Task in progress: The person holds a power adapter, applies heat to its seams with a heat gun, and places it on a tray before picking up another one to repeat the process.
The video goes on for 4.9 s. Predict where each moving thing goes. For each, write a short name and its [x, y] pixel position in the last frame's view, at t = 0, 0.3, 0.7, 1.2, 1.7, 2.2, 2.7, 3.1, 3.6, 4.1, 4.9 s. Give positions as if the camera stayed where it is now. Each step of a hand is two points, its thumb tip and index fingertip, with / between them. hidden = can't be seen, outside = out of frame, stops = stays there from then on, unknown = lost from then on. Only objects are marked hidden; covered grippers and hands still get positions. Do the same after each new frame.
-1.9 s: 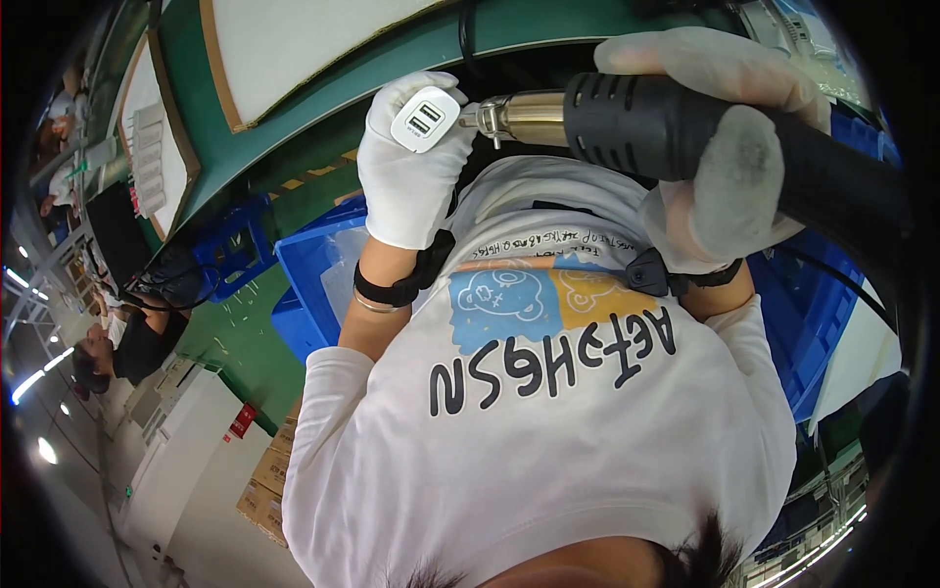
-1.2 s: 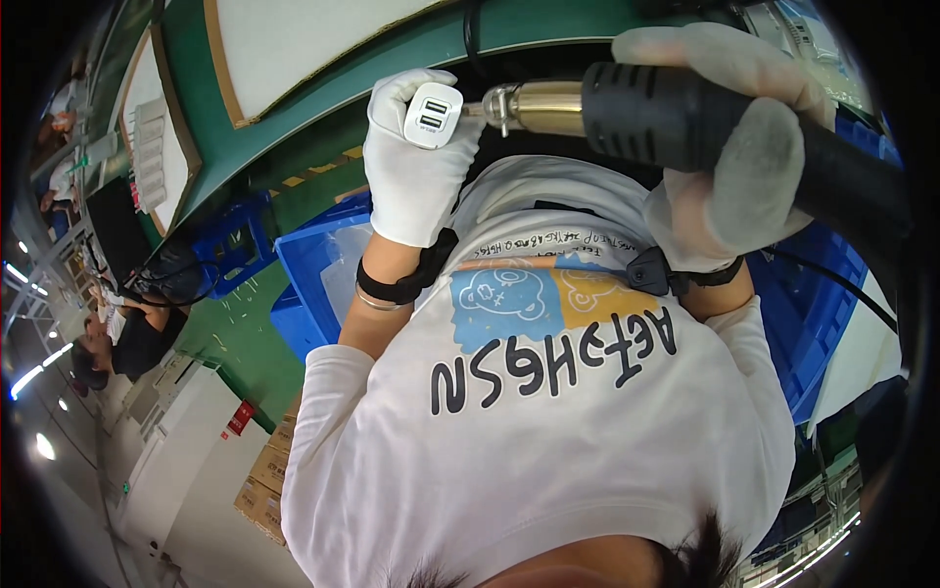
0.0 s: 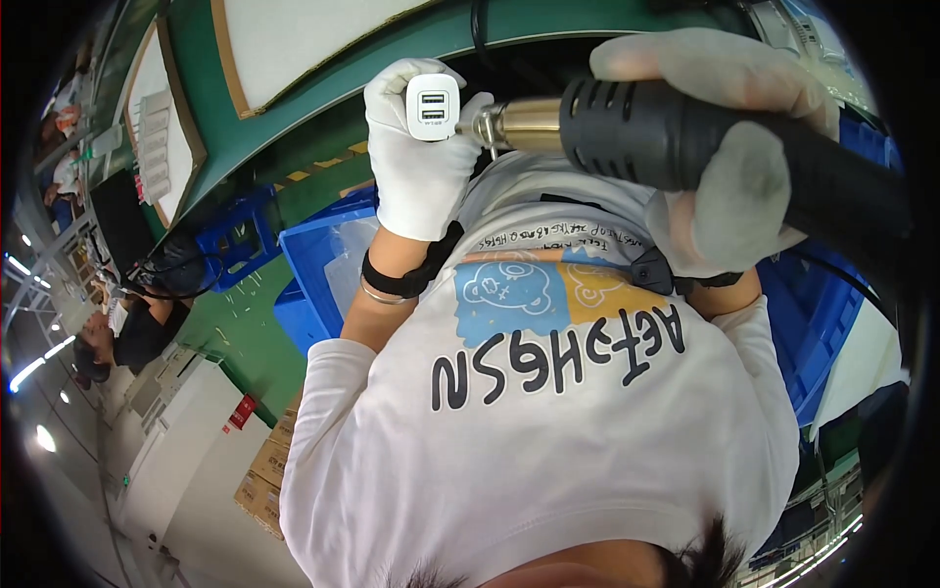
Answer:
black heat gun with metal nozzle: [668, 135] [673, 129] [668, 132] [681, 175] [758, 117] [777, 122] [795, 132] [783, 155] [765, 164] [683, 152] [754, 122]
white dual-USB power adapter: [432, 107] [429, 104] [430, 103] [425, 102] [427, 111] [410, 103] [402, 84] [433, 78] [422, 74] [428, 71] [101, 134]
left hand: [492, 110]/[431, 71] [490, 113]/[430, 67] [486, 109]/[425, 67] [484, 107]/[417, 63] [443, 91]/[450, 77] [487, 96]/[416, 64] [475, 85]/[410, 38] [372, 50]/[491, 37] [422, 63]/[426, 33] [467, 94]/[399, 46] [114, 131]/[92, 129]
right hand: [716, 158]/[673, 56] [730, 192]/[656, 74] [733, 136]/[671, 37] [747, 201]/[681, 55] [853, 155]/[760, 54] [864, 171]/[769, 52] [883, 178]/[796, 65] [875, 262]/[821, 102] [868, 266]/[810, 115] [776, 281]/[727, 82] [817, 167]/[787, 72]

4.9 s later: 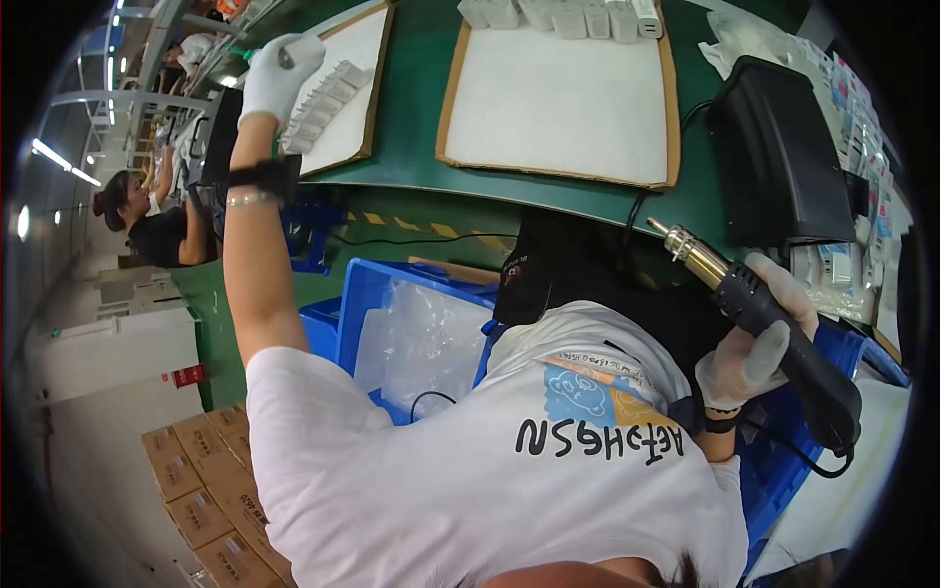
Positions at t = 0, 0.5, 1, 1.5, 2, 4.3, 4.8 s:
black heat gun with metal nozzle: [755, 309] [767, 329] [774, 320] [778, 308] [799, 326] hidden [740, 294]
white dual-USB power adapter: [304, 51] [356, 66] hidden hidden hidden hidden hidden
white dual-USB power adapter: hidden hidden outside [549, 53] [579, 159] [590, 243] hidden
left hand: [316, 61]/[300, 39] [362, 73]/[357, 52] [569, 25]/outside [556, 75]/[537, 46] [597, 197]/[588, 130] [596, 279]/[598, 224] unknown
right hand: [781, 330]/[784, 283] [786, 355]/[791, 304] [792, 348]/[803, 304] [793, 335]/[809, 296] [821, 337]/[831, 305] unknown

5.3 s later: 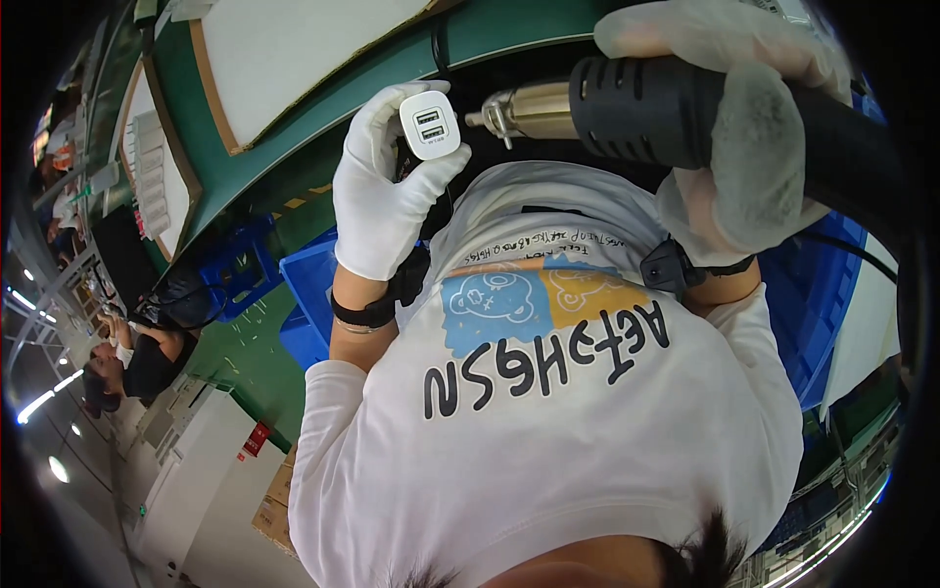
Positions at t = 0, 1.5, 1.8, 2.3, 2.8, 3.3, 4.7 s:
black heat gun with metal nozzle: [676, 112] [688, 104] [674, 123] [679, 109] [651, 130] [670, 137] [675, 143]
white dual-USB power adapter: hidden [437, 125] [427, 122] [410, 121] [417, 129] [420, 125] [425, 133]
right hand: [733, 168]/[677, 35] [690, 148]/[668, 57] [674, 147]/[654, 65] [674, 152]/[629, 64] [672, 168]/[637, 52] [723, 163]/[695, 56] [720, 153]/[663, 47]

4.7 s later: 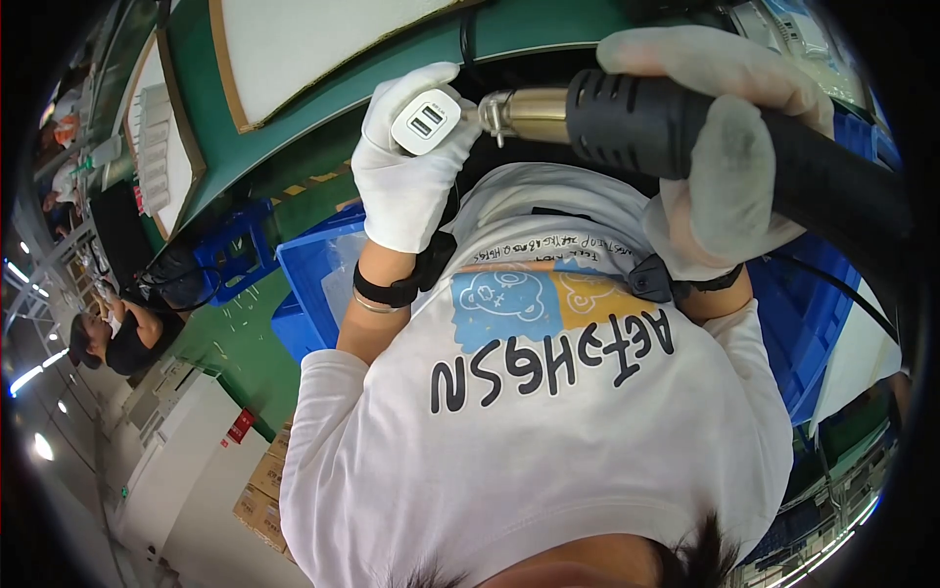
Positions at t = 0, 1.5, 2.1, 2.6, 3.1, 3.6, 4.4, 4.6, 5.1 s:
black heat gun with metal nozzle: [671, 129] [634, 139] [723, 111] [656, 133] [737, 134] [620, 147] [718, 133] [719, 135] [739, 85]
white dual-USB power adapter: [426, 122] [425, 114] [432, 113] [448, 104] [428, 100] [429, 112] [138, 81] [155, 74] hidden
left hand: [478, 123]/[450, 74] [466, 121]/[438, 78] [442, 103]/[434, 68] [380, 87]/[469, 71] [471, 123]/[382, 61] [473, 143]/[396, 77] [143, 62]/[128, 63] [166, 70]/[153, 58] unknown
right hand: [717, 138]/[663, 38] [627, 200]/[600, 81] [790, 130]/[703, 38] [666, 148]/[669, 53] [808, 165]/[748, 64] [700, 217]/[677, 77] [759, 172]/[765, 79] [756, 176]/[747, 75] [771, 123]/[769, 52]

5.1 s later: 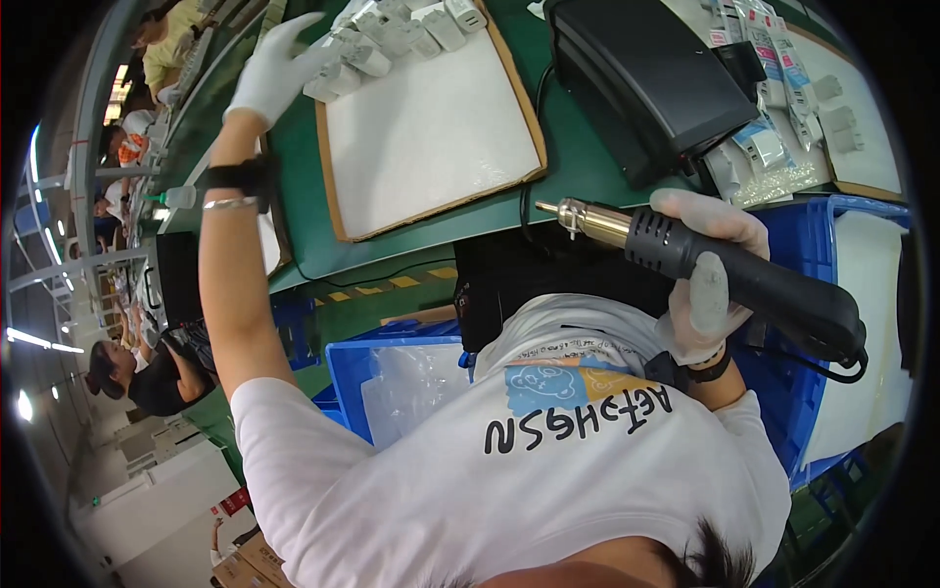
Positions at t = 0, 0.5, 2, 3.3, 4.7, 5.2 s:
black heat gun with metal nozzle: [684, 253] [710, 264] [684, 312] [671, 290] [674, 271] [677, 279]
white dual-USB power adapter: hidden [430, 16] [515, 263] [525, 268] hidden [521, 264]
left hand: [328, 49]/[317, 17] [439, 39]/[436, 5] [538, 287]/[512, 239] [543, 292]/[521, 247] unknown
right hand: [698, 274]/[708, 218] [737, 293]/[729, 226] [705, 299]/[720, 293] [700, 337]/[700, 296] [725, 356]/[704, 316] [713, 349]/[699, 311]

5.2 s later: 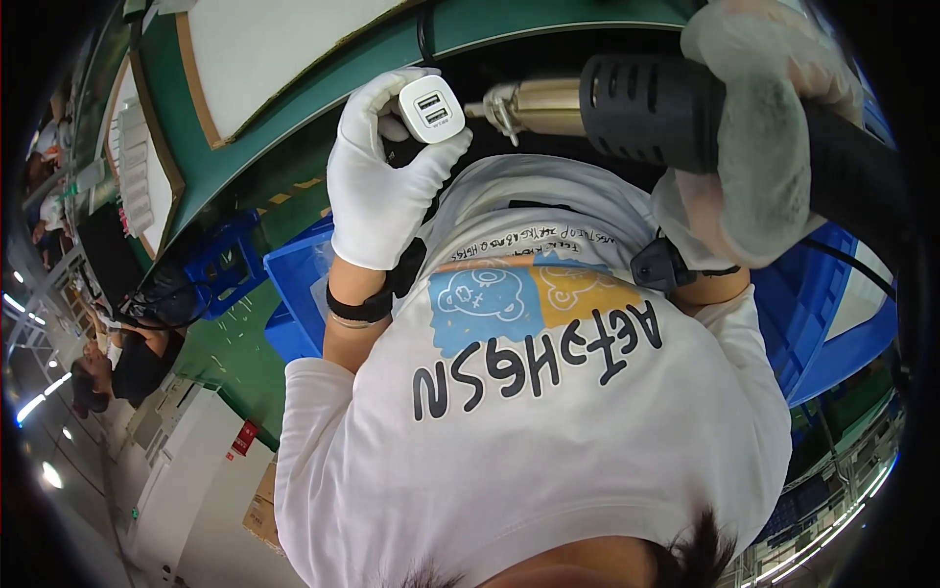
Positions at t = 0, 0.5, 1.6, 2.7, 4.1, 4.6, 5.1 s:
black heat gun with metal nozzle: [687, 113] [680, 138] [682, 119] [652, 127] [636, 142] [634, 119] [711, 80]
white dual-USB power adapter: [432, 109] [429, 106] [418, 110] [412, 117] [402, 113] [397, 108] [401, 105]
left hand: [463, 137]/[421, 82] [467, 137]/[418, 77] [463, 133]/[413, 78] [460, 126]/[429, 84] [461, 110]/[402, 77] [450, 109]/[387, 75] [389, 94]/[397, 62]
right hand: [753, 250]/[729, 176] [708, 186]/[706, 119] [726, 223]/[740, 157] [693, 189]/[714, 145] [690, 165]/[724, 108] [678, 147]/[709, 107] [696, 70]/[726, 7]

